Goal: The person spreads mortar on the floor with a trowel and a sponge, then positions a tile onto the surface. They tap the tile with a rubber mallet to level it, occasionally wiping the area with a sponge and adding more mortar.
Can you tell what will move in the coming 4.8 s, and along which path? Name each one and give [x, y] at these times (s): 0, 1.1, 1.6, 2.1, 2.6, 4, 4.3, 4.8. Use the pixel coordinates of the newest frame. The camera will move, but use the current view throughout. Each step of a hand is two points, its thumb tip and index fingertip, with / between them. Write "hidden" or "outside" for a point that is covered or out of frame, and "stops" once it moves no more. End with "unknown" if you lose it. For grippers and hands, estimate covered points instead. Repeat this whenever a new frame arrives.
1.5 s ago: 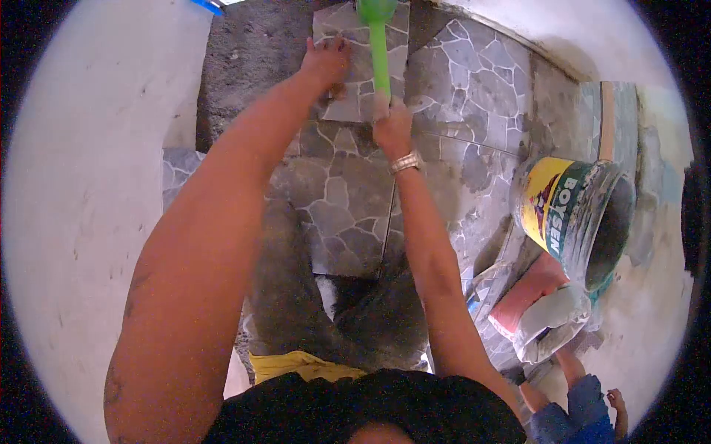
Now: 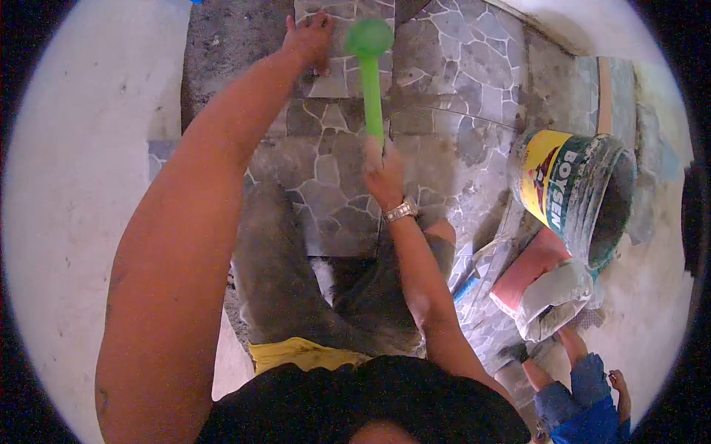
green rubber mallet: [371, 80] [360, 98] [363, 76] [369, 76] [368, 55] [361, 87] [371, 80] [374, 75]
left hand: [319, 69]/[331, 19] [392, 34]/[379, 13] [329, 75]/[333, 31] [327, 76]/[330, 25] unknown
right hand: [371, 143]/[371, 146] [358, 147]/[366, 157] [360, 143]/[366, 131] [361, 140]/[366, 129] [370, 105]/[371, 118] [367, 149]/[374, 148] [370, 133]/[377, 136] [371, 133]/[375, 140]

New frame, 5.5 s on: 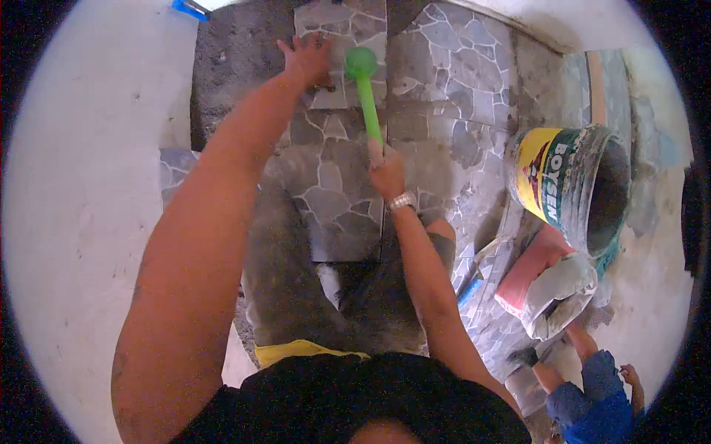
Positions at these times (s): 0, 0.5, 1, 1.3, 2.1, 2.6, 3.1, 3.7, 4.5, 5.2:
green rubber mallet: [367, 98] [364, 161] [354, 180] [342, 226] [347, 154] [346, 194] [333, 189] [330, 191] [332, 190] [326, 192]
small blue brush: hidden hidden hidden hidden hidden [583, 108] [387, 39] [401, 48] [408, 119] [336, 85]
left hand: [329, 85]/[330, 37] [379, 59]/[385, 38] [560, 199]/[556, 192] [552, 198]/[548, 188] [583, 211]/[584, 199] [596, 140]/[582, 103] [397, 42]/[375, 26] [406, 45]/[392, 34] [397, 121]/[404, 112] [335, 79]/[335, 78]
right hand: [370, 150]/[374, 151] [357, 193]/[359, 189] [348, 184]/[349, 192] [332, 184]/[332, 183] [341, 205]/[346, 201] [337, 197]/[341, 194] [334, 215]/[344, 207] [335, 220]/[346, 211] [339, 221]/[347, 217] [338, 224]/[347, 220]

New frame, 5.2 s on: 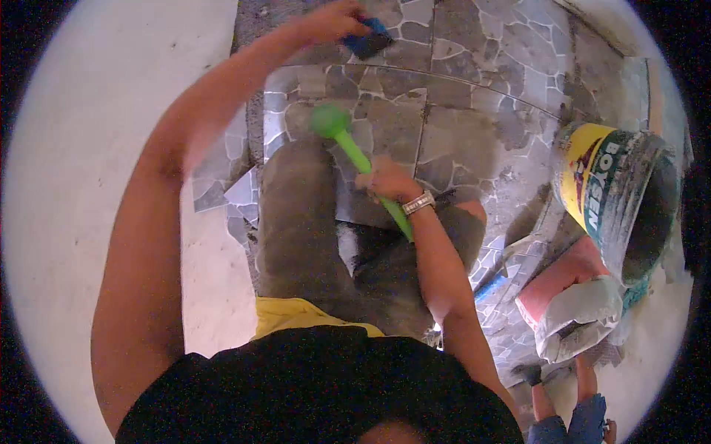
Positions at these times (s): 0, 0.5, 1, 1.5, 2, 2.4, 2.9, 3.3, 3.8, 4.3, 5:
green rubber mallet: [350, 148] [355, 147] [348, 132] [361, 135] [438, 111] [407, 50] [428, 48] [413, 47] [492, 98] [534, 111] [526, 115]
small blue brush: [369, 39] [361, 55] [681, 188] hidden hidden hidden hidden hidden hidden hidden hidden
gray stone-pattern rectangular tile: [220, 164] [220, 164] [220, 164] [220, 164] [220, 164] [220, 164] [220, 164] [220, 164] [220, 164] [188, 158] [186, 149]
left hand: [368, 32]/[369, 32] [354, 52]/[350, 47] [667, 191]/[670, 168] [653, 208]/[649, 191] [358, 45]/[360, 9] [355, 43]/[356, 4] [364, 42]/[356, 5] [357, 43]/[355, 3] [288, 117]/[283, 96] [204, 188]/[187, 171] [189, 170]/[179, 158]
right hand: [357, 183]/[369, 181] [359, 181]/[371, 184] [357, 171]/[362, 159] [359, 165]/[366, 158] [410, 142]/[422, 138] [411, 69]/[428, 77] [441, 70]/[446, 61] [418, 74]/[429, 67] [478, 108]/[496, 108] [515, 122]/[525, 132] [503, 118]/[520, 132]

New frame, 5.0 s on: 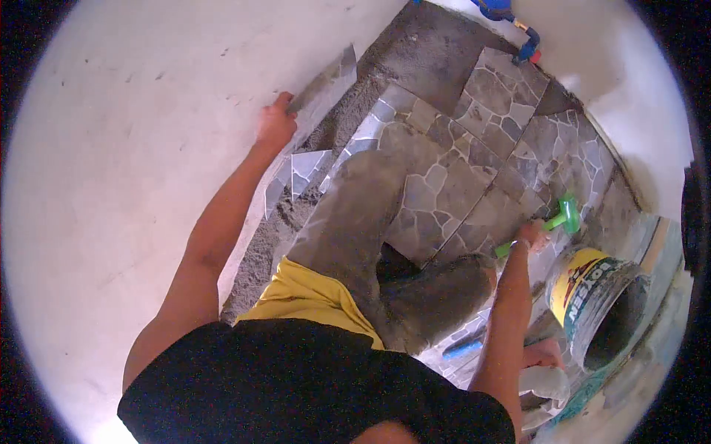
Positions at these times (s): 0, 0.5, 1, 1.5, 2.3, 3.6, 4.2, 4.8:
green rubber mallet: [552, 224] [552, 224] [555, 223] [553, 226] [554, 225] [554, 228] [515, 142] [451, 92]
gray stone-pattern rectangular tile: [319, 95] [350, 69] [431, 58] [436, 68] [436, 74] [440, 74] [443, 65] [436, 71]
left hand: [293, 114]/[291, 97] [321, 68]/[316, 60] [408, 47]/[406, 50] [420, 46]/[416, 49] [422, 49]/[416, 52] [431, 76]/[442, 51] [426, 76]/[441, 48] [424, 76]/[436, 47]
right hand: [535, 219]/[542, 234] [532, 218]/[544, 234] [541, 221]/[542, 236] [542, 221]/[543, 238] [541, 223]/[544, 238] [540, 222]/[544, 238] [498, 169]/[504, 161] [451, 121]/[455, 112]

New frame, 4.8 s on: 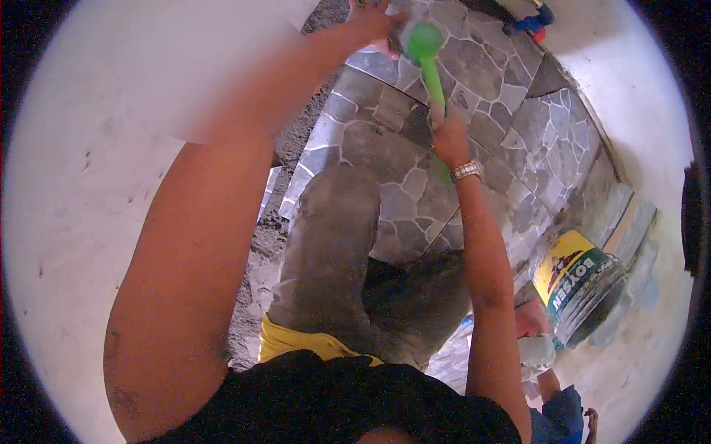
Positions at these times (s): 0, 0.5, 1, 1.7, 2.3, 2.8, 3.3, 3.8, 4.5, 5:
green rubber mallet: [431, 78] [427, 90] [444, 95] [442, 94] [416, 80] [421, 95] [429, 96] [435, 70] [423, 97] [424, 90]
left hand: [393, 55]/[407, 12] [391, 61]/[412, 19] [396, 68]/[411, 22] [378, 67]/[405, 25] [372, 60]/[397, 15] [384, 67]/[407, 17] [385, 66]/[415, 21] [386, 63]/[411, 20] [386, 63]/[409, 22] [373, 59]/[403, 28]
right hand: [433, 118]/[437, 103] [418, 124]/[425, 129] [422, 135]/[434, 132] [432, 135]/[438, 126] [412, 116]/[419, 120] [411, 138]/[419, 127] [415, 136]/[423, 129] [417, 120]/[425, 111] [405, 144]/[412, 137] [413, 140]/[417, 130]

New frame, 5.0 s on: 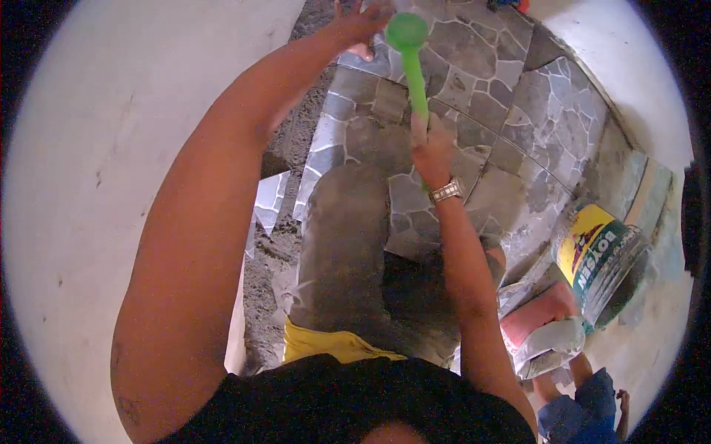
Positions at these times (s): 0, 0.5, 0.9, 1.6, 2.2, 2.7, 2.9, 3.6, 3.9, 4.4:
green rubber mallet: [414, 75] [410, 78] [410, 77] [412, 89] [473, 150] [433, 79] [422, 84] [437, 96] [462, 155] [465, 61]
left hand: [364, 54]/[388, 21] [367, 56]/[390, 16] [339, 56]/[373, 26] [388, 70]/[388, 27] [408, 85]/[436, 73] [390, 64]/[389, 26] [393, 68]/[394, 29] [392, 64]/[396, 27] [433, 28]/[446, 7] [417, 61]/[406, 25]
right hand: [411, 127]/[414, 117] [415, 123]/[415, 107] [416, 124]/[416, 107] [412, 133]/[413, 123] [457, 190]/[451, 188] [429, 127]/[431, 124] [420, 122]/[423, 128] [432, 145]/[436, 147] [450, 188]/[449, 184] [459, 97]/[456, 102]

